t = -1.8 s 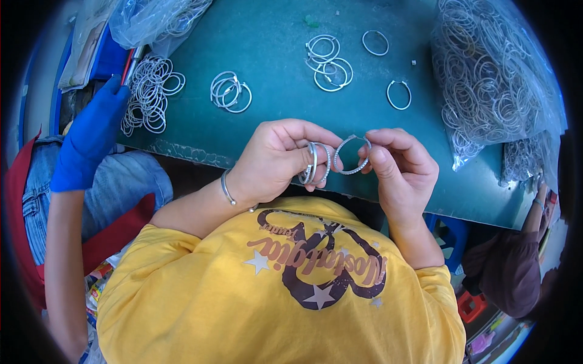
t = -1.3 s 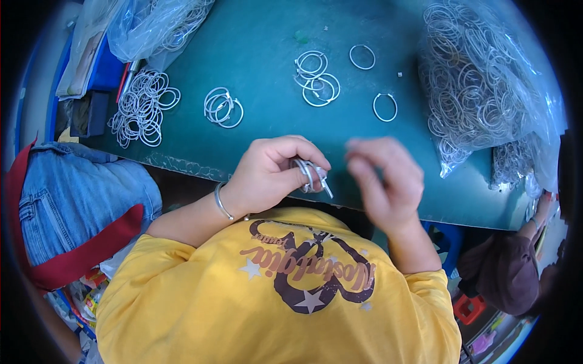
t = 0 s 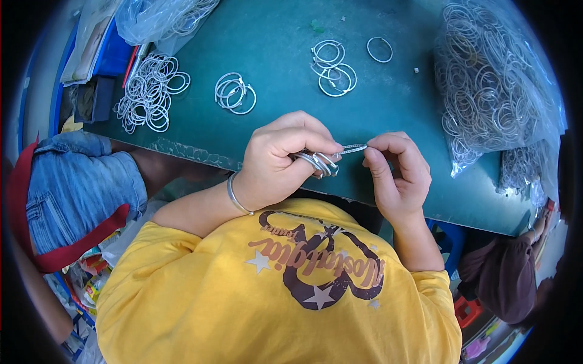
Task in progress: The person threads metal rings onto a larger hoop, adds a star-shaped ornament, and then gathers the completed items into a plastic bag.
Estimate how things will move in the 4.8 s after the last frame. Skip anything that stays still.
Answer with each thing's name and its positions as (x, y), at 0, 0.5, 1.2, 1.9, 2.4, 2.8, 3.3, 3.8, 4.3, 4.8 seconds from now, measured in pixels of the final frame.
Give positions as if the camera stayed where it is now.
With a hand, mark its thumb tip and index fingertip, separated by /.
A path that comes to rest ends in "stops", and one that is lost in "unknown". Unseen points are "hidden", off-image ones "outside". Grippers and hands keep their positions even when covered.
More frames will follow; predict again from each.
bunch of silver bangles: (318, 165) (320, 164) (317, 136) (261, 105) (256, 102) (256, 93) (259, 94) (262, 98) (256, 99) (264, 97)
silver bangle: (351, 149) (345, 143) (356, 124) (302, 86) (287, 75) (274, 74) (276, 80) (281, 80) hidden hidden
silver bangle: (379, 50) (379, 50) (379, 50) (379, 50) (379, 50) (379, 50) (379, 50) (379, 50) (379, 50) (378, 64)
left hand: (331, 156)/(337, 152) (324, 151)/(336, 149) (329, 127)/(334, 118) (277, 76)/(293, 72) (269, 72)/(294, 72) (270, 70)/(287, 59) (276, 74)/(285, 67) (281, 76)/(287, 68) (269, 82)/(278, 73) (276, 79)/(284, 74)
right hand: (366, 150)/(372, 147) (350, 151)/(358, 153) (370, 136)/(378, 130) (338, 107)/(335, 89) (298, 104)/(320, 60) (284, 117)/(301, 75) (286, 118)/(297, 88) (291, 123)/(301, 94) outside (379, 54)/(383, 50)

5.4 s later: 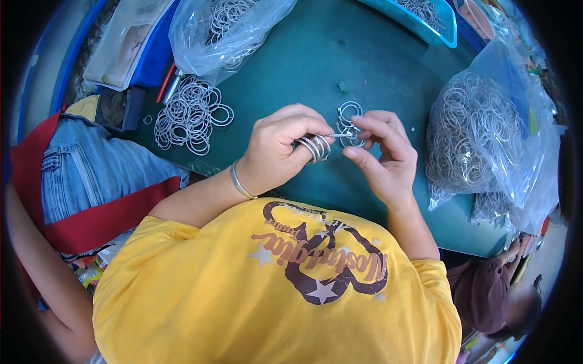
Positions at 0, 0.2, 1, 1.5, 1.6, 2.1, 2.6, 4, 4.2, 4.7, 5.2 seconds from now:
bunch of silver bangles: (314, 147) (317, 150) (314, 156) (314, 153) (313, 148) (304, 140) (316, 162) (316, 163) (314, 161) (317, 167) hidden
silver bangle: (341, 136) (342, 140) (345, 146) (340, 144) (339, 138) (331, 123) (342, 160) (352, 168) (352, 167) (339, 170) hidden
left hand: (321, 138)/(328, 133) (328, 145)/(330, 137) (326, 149)/(330, 140) (322, 146)/(328, 142) (319, 140)/(325, 137) (306, 118)/(313, 107) (315, 157)/(326, 149) (330, 154)/(332, 148) (329, 155)/(328, 146) (327, 160)/(333, 152) (215, 4)/outside
right hand: (347, 147)/(355, 125) (349, 150)/(353, 137) (351, 152)/(357, 146) (346, 151)/(354, 145) (341, 145)/(350, 138) (330, 127)/(338, 117) (348, 165)/(353, 157) (348, 183)/(367, 169) (348, 187)/(368, 178) (341, 185)/(353, 170) (319, 140)/(319, 131)

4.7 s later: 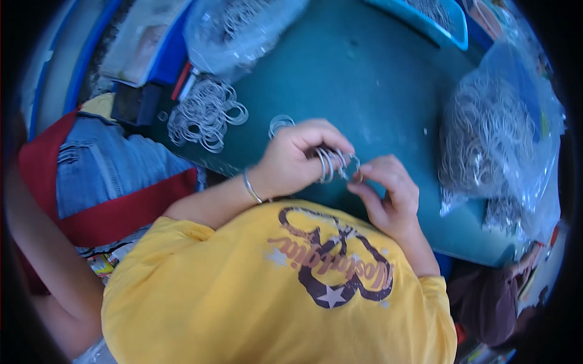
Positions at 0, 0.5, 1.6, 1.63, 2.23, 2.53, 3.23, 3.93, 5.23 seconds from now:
silver bangle: hidden hidden (363, 146) (363, 148) (371, 157) (375, 164) (379, 160) (374, 161) hidden
left hand: (338, 158)/(345, 150) (230, 4)/outside (349, 149)/(350, 142) (349, 151)/(350, 143) (355, 171)/(358, 156) (360, 172)/(361, 163) (350, 156)/(357, 143) (356, 158)/(362, 146) (247, 9)/(243, 5)
right hand: (352, 184)/(364, 169) (332, 139)/(331, 130) (368, 149)/(374, 141) (367, 151)/(374, 143) (379, 159)/(382, 150) (381, 165)/(383, 156) (381, 177)/(394, 161) (382, 171)/(383, 155) (349, 155)/(354, 144)

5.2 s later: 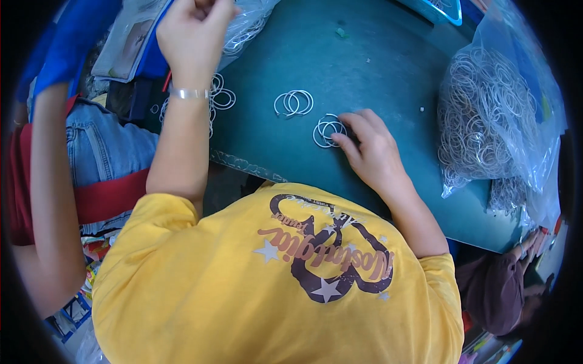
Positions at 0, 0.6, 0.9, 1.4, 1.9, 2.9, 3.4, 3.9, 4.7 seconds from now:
silver bangle: hidden (361, 127) (353, 135) (369, 136) (370, 132) (345, 126) (345, 124) (319, 127) (357, 130)
silver bangle: hidden hidden hidden hidden hidden hidden (369, 114) (379, 123) hidden
silver bangle: hidden hidden hidden hidden hidden hidden (378, 124) (370, 135) hidden
left hand: outside (353, 137)/(360, 120) (353, 131)/(356, 124) (352, 143)/(351, 134) (347, 138)/(351, 130) (329, 114)/(344, 102) (325, 107)/(344, 102) (306, 104)/(338, 107) (334, 110)/(349, 117)
right hand: (341, 135)/(346, 124) (368, 125)/(371, 122) (373, 129)/(376, 123) (378, 140)/(380, 136) (379, 146)/(382, 136) (373, 125)/(374, 121) (379, 123)/(380, 113) (390, 116)/(386, 105) (369, 136)/(372, 127)

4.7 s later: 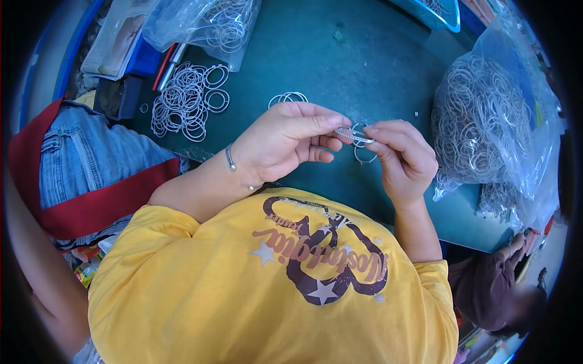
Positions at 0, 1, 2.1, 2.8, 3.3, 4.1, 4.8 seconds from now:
silver bangle: (353, 136) (299, 132) (323, 148) (322, 153) (316, 135) (298, 135) (304, 134)
silver bangle: hidden (362, 137) (343, 128) (350, 136) (344, 129) (352, 125) (336, 128)
silver bangle: hidden (356, 143) (371, 127) stops
left hand: (330, 114)/(345, 121) (322, 133)/(326, 122) (328, 137)/(332, 132) (327, 138)/(329, 134) (323, 124)/(323, 115) (328, 118)/(337, 121) (333, 116)/(334, 118)
right hand: (365, 141)/(369, 133) (360, 137)/(361, 127) (379, 133)/(385, 127) (364, 143)/(367, 129) (362, 141)/(367, 137) (358, 140)/(365, 134) (362, 142)/(362, 137)

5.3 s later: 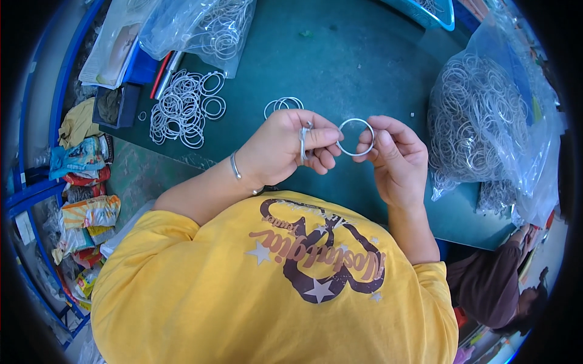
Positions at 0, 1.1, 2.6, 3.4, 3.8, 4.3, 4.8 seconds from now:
silver bangle: (302, 145) (310, 154) hidden hidden hidden hidden hidden
silver star ornament: hidden hidden outside outside (316, 2) (325, 10) (325, 5)
left hand: (336, 128)/(339, 137) (331, 148)/(338, 139) (295, 15)/(304, 2) (319, 99)/(325, 92) (324, 38)/(329, 32) (322, 49)/(329, 46) (323, 59)/(327, 41)
right hand: (380, 136)/(372, 118) (373, 149)/(373, 143) (341, 78)/(346, 67) outside (346, 53)/(342, 56) (351, 58)/(344, 56) (358, 58)/(351, 55)

